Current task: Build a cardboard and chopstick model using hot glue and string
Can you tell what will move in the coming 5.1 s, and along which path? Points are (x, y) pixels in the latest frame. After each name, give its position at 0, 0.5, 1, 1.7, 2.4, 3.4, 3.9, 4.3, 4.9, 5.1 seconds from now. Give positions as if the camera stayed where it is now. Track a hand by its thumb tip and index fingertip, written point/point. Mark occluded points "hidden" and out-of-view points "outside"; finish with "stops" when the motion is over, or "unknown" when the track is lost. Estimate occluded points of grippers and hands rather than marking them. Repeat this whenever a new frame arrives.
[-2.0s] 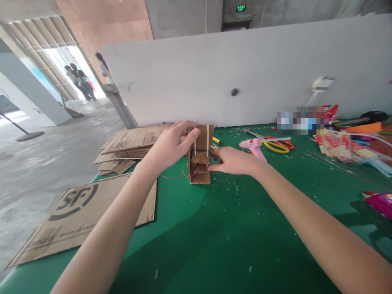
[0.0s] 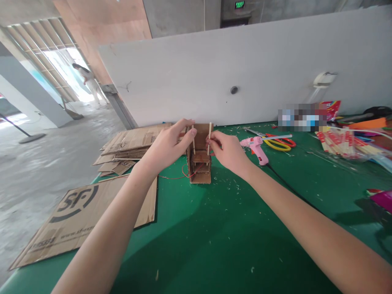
left hand: (195, 131)/(196, 127) (196, 130)/(197, 126) (194, 131)/(196, 124) (198, 137)/(213, 122) (190, 138)/(211, 122) (191, 138)/(211, 123) (191, 138)/(210, 123) (192, 139)/(212, 124) stops
right hand: (207, 140)/(205, 144) (208, 140)/(206, 144) (207, 164)/(206, 155) stops

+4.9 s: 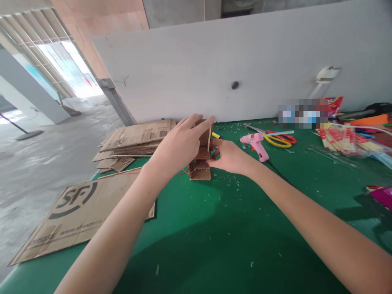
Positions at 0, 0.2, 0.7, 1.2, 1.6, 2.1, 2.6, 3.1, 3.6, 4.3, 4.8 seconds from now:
left hand: (194, 135)/(214, 118) (194, 135)/(214, 119) (195, 135)/(214, 121) (196, 136)/(213, 119) (194, 136)/(211, 113) (196, 144)/(194, 110) (196, 147)/(198, 118) (196, 147)/(197, 119) (195, 148)/(197, 119) (196, 147)/(198, 120) (196, 148)/(191, 106)
right hand: (209, 161)/(206, 152) (209, 161)/(206, 152) (208, 161)/(207, 153) (207, 163)/(205, 151) (204, 146)/(207, 143) (206, 144)/(212, 134) (209, 143)/(210, 135) (209, 142)/(208, 140) (208, 142)/(207, 142) (210, 143)/(208, 141) (210, 140)/(212, 132)

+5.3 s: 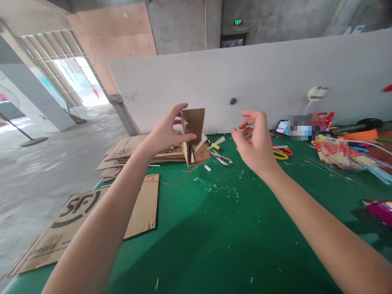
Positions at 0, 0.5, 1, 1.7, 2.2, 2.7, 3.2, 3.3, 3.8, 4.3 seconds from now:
tall cardboard frame with red string: (193, 131) (197, 136) (197, 140) (193, 154) (192, 154) (185, 148) (193, 149) (194, 149) (199, 148) (200, 148)
small cardboard box with two chopsticks: (202, 153) (202, 153) (207, 169) (202, 178) (197, 163) (187, 156) (196, 155) (196, 154) (200, 155) (202, 155)
left hand: (195, 137)/(190, 106) (198, 133)/(193, 114) (196, 137)/(190, 115) (191, 155)/(187, 129) (189, 154)/(185, 129) (184, 148)/(178, 123) (192, 144)/(188, 127) (193, 144)/(190, 127) (197, 145)/(195, 122) (198, 152)/(188, 125)
right hand: (233, 132)/(239, 117) (211, 164)/(218, 153) (215, 189)/(217, 167) (214, 172)/(207, 175) (200, 155)/(197, 157) (190, 144)/(191, 151) (196, 149)/(196, 150) (197, 156)/(195, 149) (204, 157)/(199, 150) (206, 157)/(201, 148)

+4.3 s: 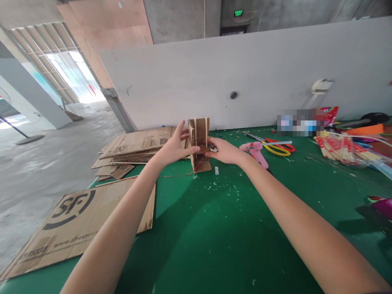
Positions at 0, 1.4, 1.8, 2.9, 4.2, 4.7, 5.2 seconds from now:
left hand: (197, 148)/(186, 120) (198, 130)/(197, 109) (197, 131)/(202, 116) (199, 133)/(200, 117) (200, 133)/(199, 117) (201, 134)/(199, 114) (204, 133)/(198, 111)
right hand: (206, 154)/(200, 144) (207, 153)/(201, 144) (207, 154)/(202, 143) (206, 149)/(204, 141) (208, 140)/(206, 142) (209, 140)/(208, 140) (209, 137)/(211, 135)

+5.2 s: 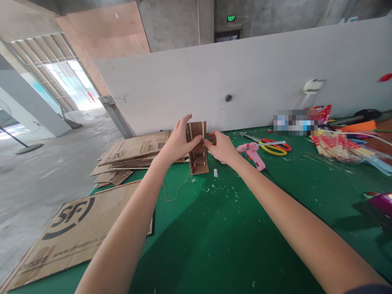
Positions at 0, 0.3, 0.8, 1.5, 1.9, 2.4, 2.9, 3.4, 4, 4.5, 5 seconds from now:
left hand: (199, 137)/(192, 116) (188, 128)/(181, 114) (159, 128)/(154, 122) (198, 140)/(186, 117) (198, 139)/(191, 121) (194, 138)/(193, 122) (193, 139)/(191, 122) (193, 140)/(190, 121) (187, 139)/(189, 123) stops
right hand: (205, 141)/(207, 138) (212, 126)/(218, 122) (209, 129)/(212, 132) (205, 140)/(204, 137) (207, 138)/(201, 120) (206, 145)/(198, 125) (205, 144)/(197, 125) (205, 141)/(195, 134) stops

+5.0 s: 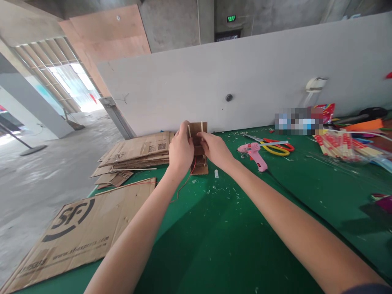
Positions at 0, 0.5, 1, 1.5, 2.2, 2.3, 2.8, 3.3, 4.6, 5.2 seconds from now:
small cardboard box with two chopsticks: (199, 151) (199, 152) (199, 152) (199, 151) (199, 151) (199, 151) (200, 151) (199, 152) (200, 161) (200, 163)
left hand: (188, 140)/(191, 124) (188, 141)/(190, 124) (190, 137)/(190, 125) (188, 140)/(190, 124) (188, 139)/(191, 120) (188, 139)/(191, 120) (189, 138)/(191, 120) (189, 139)/(191, 120) (194, 145)/(192, 130) (195, 146)/(193, 136)
right hand: (204, 141)/(195, 136) (204, 142)/(194, 137) (204, 142)/(194, 137) (205, 141)/(195, 136) (204, 142)/(196, 136) (204, 141)/(196, 137) (204, 142)/(196, 140) (204, 142)/(196, 140) (196, 146)/(192, 148) (196, 146)/(192, 149)

